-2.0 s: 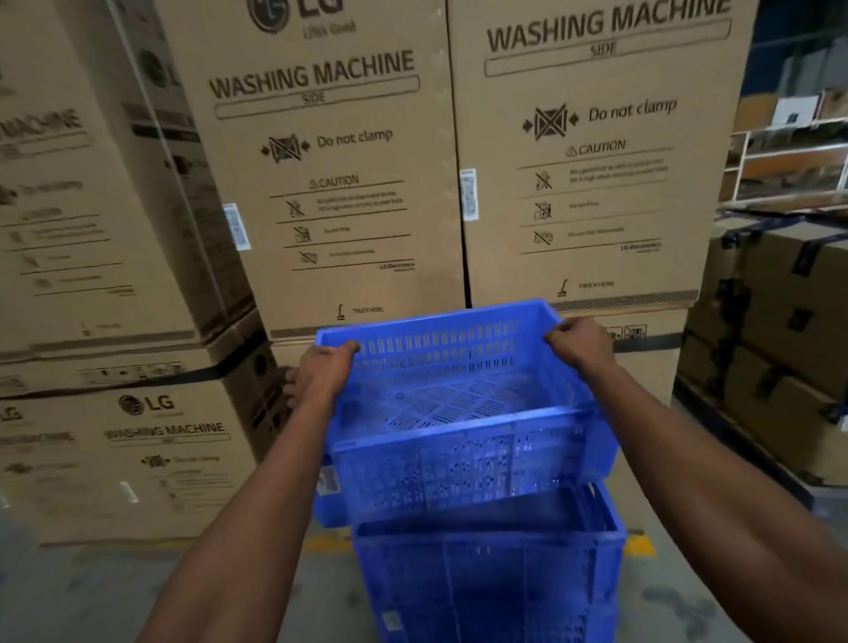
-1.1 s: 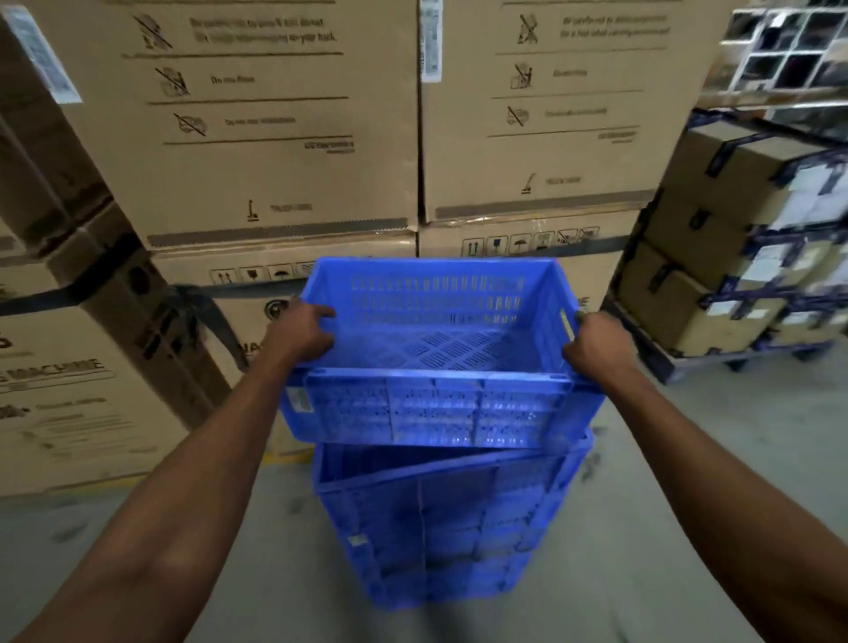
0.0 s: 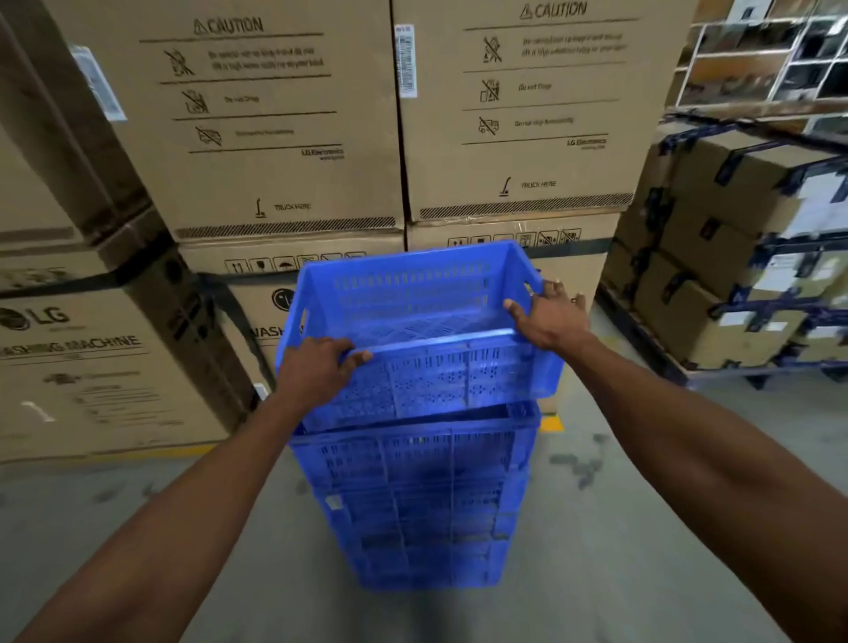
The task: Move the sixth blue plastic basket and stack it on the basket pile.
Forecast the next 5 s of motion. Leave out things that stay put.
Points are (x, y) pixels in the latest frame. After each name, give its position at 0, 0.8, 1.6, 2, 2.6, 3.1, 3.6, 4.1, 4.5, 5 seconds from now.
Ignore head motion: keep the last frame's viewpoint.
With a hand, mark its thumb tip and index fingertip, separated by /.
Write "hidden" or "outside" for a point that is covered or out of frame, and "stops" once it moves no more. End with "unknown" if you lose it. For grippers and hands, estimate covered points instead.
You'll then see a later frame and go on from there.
blue perforated plastic basket with white label: (417, 338) (359, 314) (396, 329) (383, 344) (376, 375) (404, 366) (394, 370) (390, 378) (409, 366) (409, 366)
left hand: (369, 350)/(344, 365) (322, 334)/(298, 341) (337, 334)/(315, 340) (344, 359)/(311, 377) (354, 384)/(322, 399) (358, 368)/(335, 363) (377, 384)/(358, 371) (373, 401)/(347, 362) (393, 411)/(358, 356) (392, 407)/(372, 361)
right hand: (508, 298)/(539, 303) (462, 322)/(501, 337) (485, 361)/(522, 357) (495, 337)/(534, 333) (494, 356)/(540, 361) (500, 362)/(536, 370) (488, 349)/(524, 345) (477, 367)/(509, 356) (445, 387)/(471, 343) (444, 383)/(466, 351)

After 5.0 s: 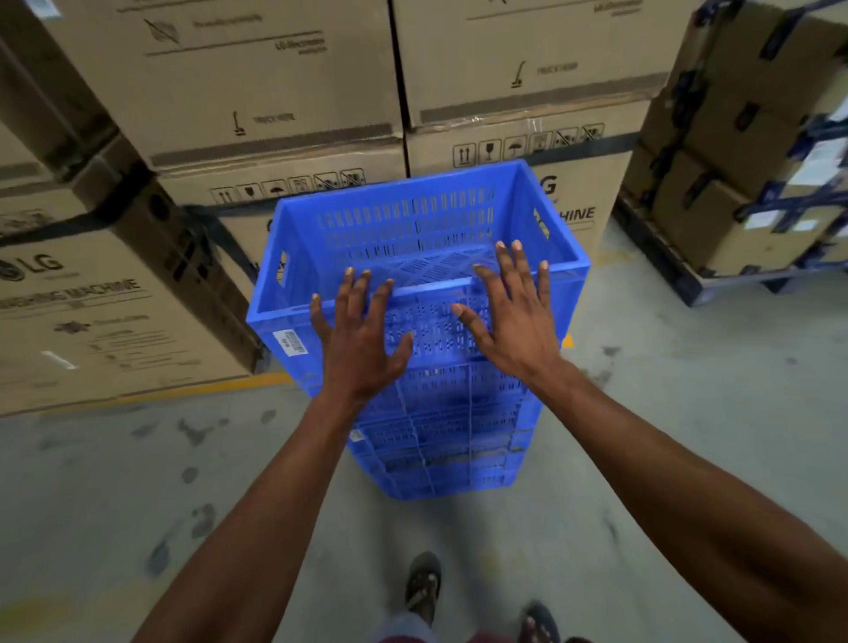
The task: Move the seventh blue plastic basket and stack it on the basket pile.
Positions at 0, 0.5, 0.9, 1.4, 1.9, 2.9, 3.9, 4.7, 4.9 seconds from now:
left hand: (407, 331)/(382, 283) (453, 541)/(447, 542) outside/(496, 640) outside unknown
right hand: (462, 302)/(483, 266) (525, 612)/(544, 614) outside outside unknown

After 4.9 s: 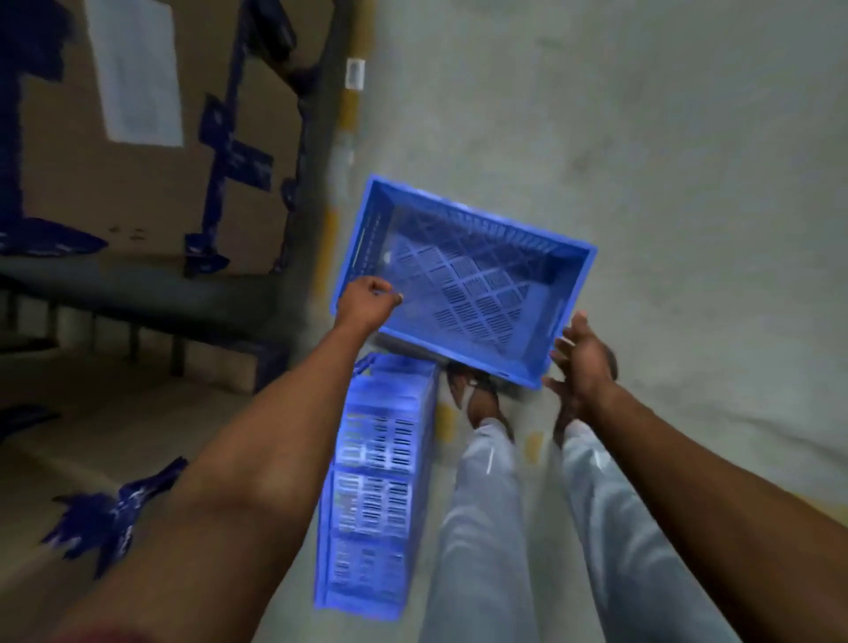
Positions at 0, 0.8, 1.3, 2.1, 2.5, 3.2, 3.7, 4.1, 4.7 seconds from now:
blue plastic basket with lattice bottom: (464, 282) (468, 279) (508, 277) outside outside outside outside outside outside
left hand: (403, 301)/(391, 303) (396, 262)/(349, 241) (428, 238)/(372, 214) unknown
right hand: (576, 313)/(553, 328) (536, 312)/(574, 313) (608, 310)/(635, 314) outside outside outside outside outside outside

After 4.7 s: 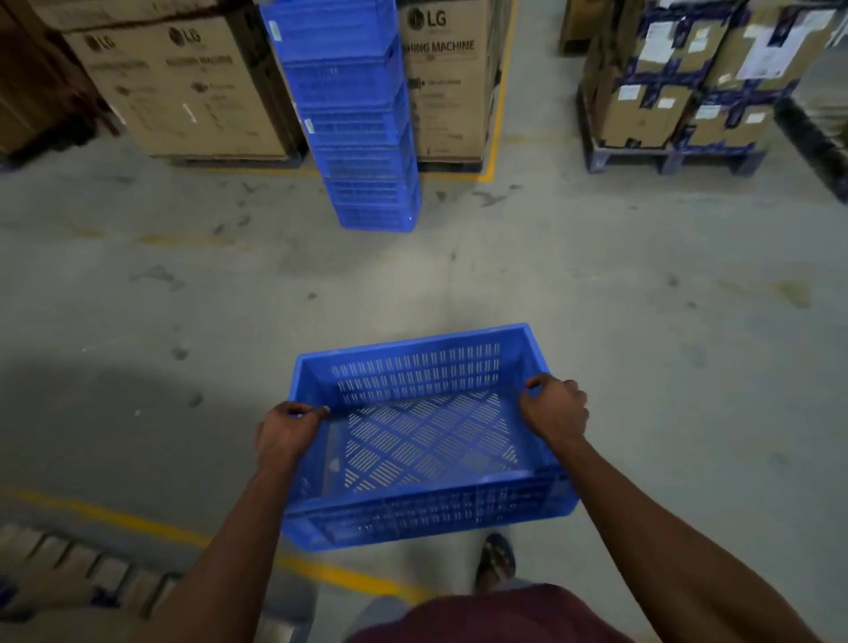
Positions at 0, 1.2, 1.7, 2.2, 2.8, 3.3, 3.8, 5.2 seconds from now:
blue plastic basket with lattice bottom: (427, 437) (275, 82) outside outside outside outside outside outside
left hand: (329, 406)/(312, 417) (202, 50)/(200, 63) outside outside outside outside outside outside
right hand: (524, 398)/(527, 390) (325, 37)/(332, 39) outside outside outside outside outside outside

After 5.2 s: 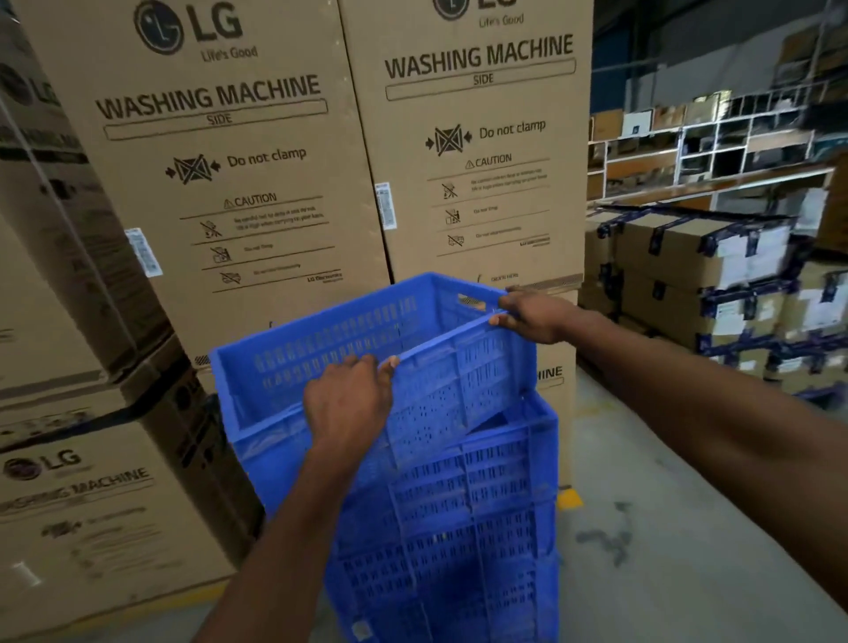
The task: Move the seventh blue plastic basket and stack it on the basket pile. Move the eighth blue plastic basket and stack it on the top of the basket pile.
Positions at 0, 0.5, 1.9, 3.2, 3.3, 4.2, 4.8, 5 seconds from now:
blue plastic basket with lattice bottom: (384, 384) (348, 372) (391, 378) (393, 381) (393, 381) (393, 381) (393, 381) hidden
left hand: (388, 360)/(368, 381) (286, 359)/(276, 372) (370, 367)/(359, 361) (358, 416)/(320, 366) (361, 418)/(321, 368) (455, 640)/(462, 635) outside unknown
right hand: (488, 310)/(516, 321) (409, 356)/(445, 363) (487, 334)/(511, 339) (451, 377)/(466, 333) (449, 374)/(467, 332) outside outside unknown

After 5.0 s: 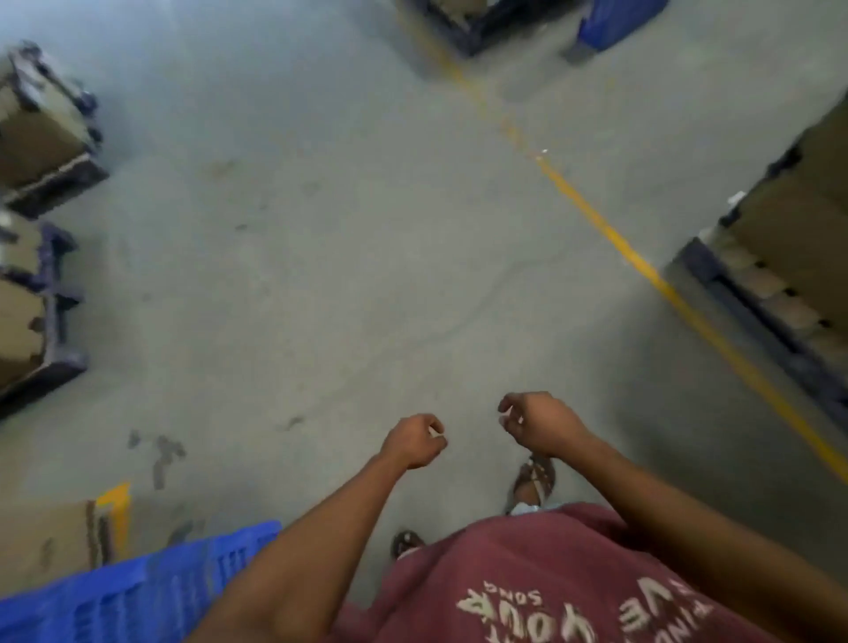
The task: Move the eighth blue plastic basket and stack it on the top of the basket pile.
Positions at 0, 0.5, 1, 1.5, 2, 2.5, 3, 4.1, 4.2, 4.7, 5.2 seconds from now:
blue plastic basket with broken handle: (619, 19) (619, 19) (619, 19) (619, 19) (619, 19) (619, 19) (619, 19) (637, 29) (639, 31) (644, 48) (638, 55)
left hand: (446, 441)/(442, 436) (566, 276)/(564, 277) (577, 145)/(573, 150) (648, 16)/(644, 21) outside outside outside outside outside outside/(679, 6) (643, 6)/(633, 28)
right hand: (501, 420)/(500, 414) (599, 286)/(597, 286) (624, 127)/(620, 134) (691, 0)/(686, 10) outside outside outside outside outside outside outside

